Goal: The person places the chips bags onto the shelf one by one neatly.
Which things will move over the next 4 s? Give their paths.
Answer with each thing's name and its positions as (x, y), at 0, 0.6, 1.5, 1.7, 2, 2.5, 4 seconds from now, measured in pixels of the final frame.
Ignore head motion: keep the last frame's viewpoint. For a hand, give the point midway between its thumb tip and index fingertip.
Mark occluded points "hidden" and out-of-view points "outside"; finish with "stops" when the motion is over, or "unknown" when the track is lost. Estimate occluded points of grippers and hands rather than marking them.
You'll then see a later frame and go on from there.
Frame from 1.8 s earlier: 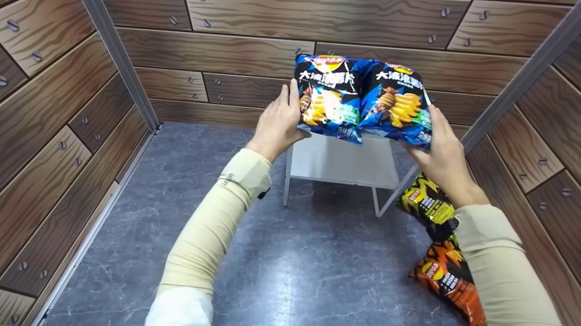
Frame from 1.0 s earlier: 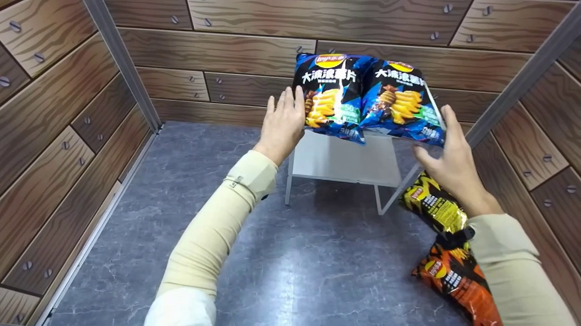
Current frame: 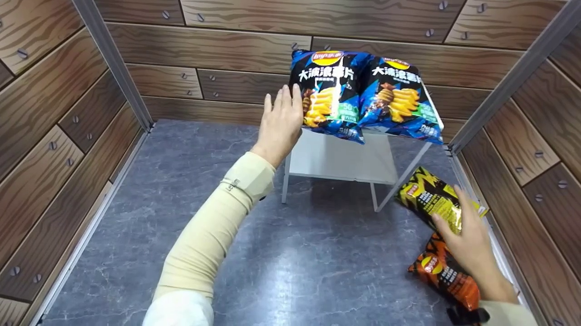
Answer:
orange and black chips bag: (450, 274) (450, 274) (460, 275) (461, 275) (460, 263) (453, 263) (400, 258)
right hand: (448, 202) (449, 251) (449, 269) (451, 268) (459, 259) (465, 241) (421, 245)

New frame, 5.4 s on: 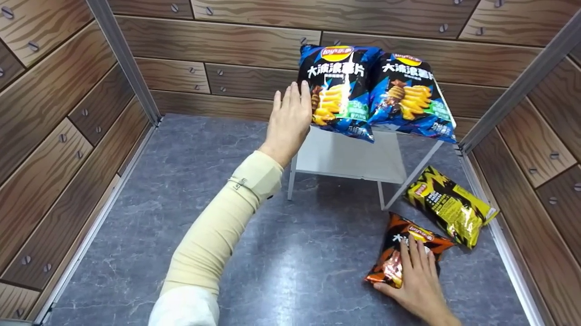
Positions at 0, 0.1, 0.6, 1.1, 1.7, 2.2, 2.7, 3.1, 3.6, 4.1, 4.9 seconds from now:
orange and black chips bag: (409, 254) (408, 254) (410, 256) (412, 255) (395, 247) (381, 237) (370, 202) (360, 176) (344, 163) (329, 157) (313, 155)
right hand: (393, 262) (394, 264) (403, 269) (407, 268) (404, 263) (395, 247) (382, 213) (374, 190) (348, 177) (332, 167) (317, 157)

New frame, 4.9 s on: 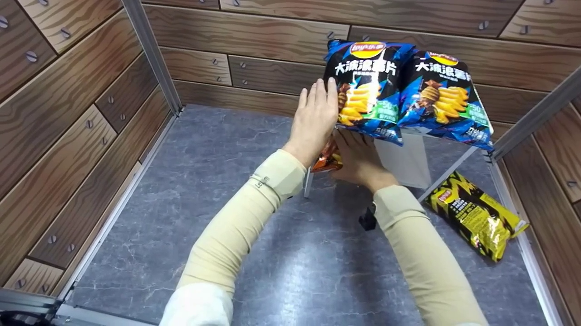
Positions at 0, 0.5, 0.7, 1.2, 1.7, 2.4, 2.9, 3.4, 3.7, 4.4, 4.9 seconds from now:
orange and black chips bag: (334, 154) (334, 155) (337, 153) (351, 154) stops
yellow and black chips bag: (478, 216) (478, 216) (478, 216) (478, 216) (478, 216) (478, 216) (476, 211) (475, 210) (476, 216) (473, 229) (464, 234)
right hand: (338, 156) (339, 155) (341, 154) (363, 169) (393, 198) (455, 215) (479, 218) (470, 228) (469, 234) (458, 234) (456, 235)

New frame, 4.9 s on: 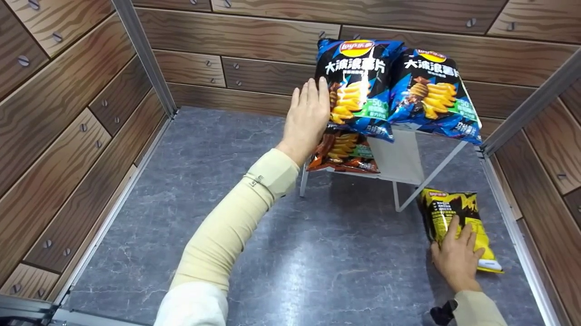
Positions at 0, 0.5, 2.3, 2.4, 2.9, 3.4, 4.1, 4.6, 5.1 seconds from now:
yellow and black chips bag: (458, 228) (451, 218) hidden (453, 237) (451, 234) (452, 233) (457, 233) stops
right hand: (450, 230) (465, 228) unknown

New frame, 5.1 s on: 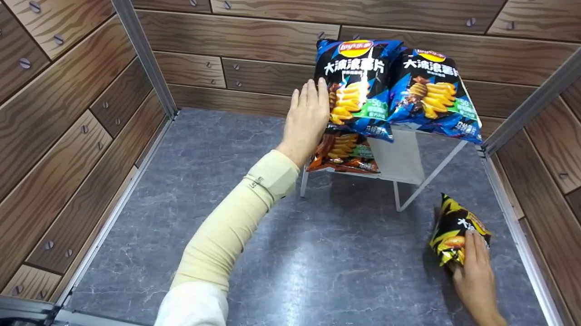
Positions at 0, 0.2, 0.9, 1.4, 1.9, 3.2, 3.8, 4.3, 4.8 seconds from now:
yellow and black chips bag: (458, 232) (456, 233) (449, 240) (435, 229) (424, 199) (394, 156) (391, 153) (388, 156) (393, 159)
right hand: (465, 249) (468, 250) (471, 263) (454, 248) (445, 217) (408, 150) (399, 149) (389, 159) (398, 164)

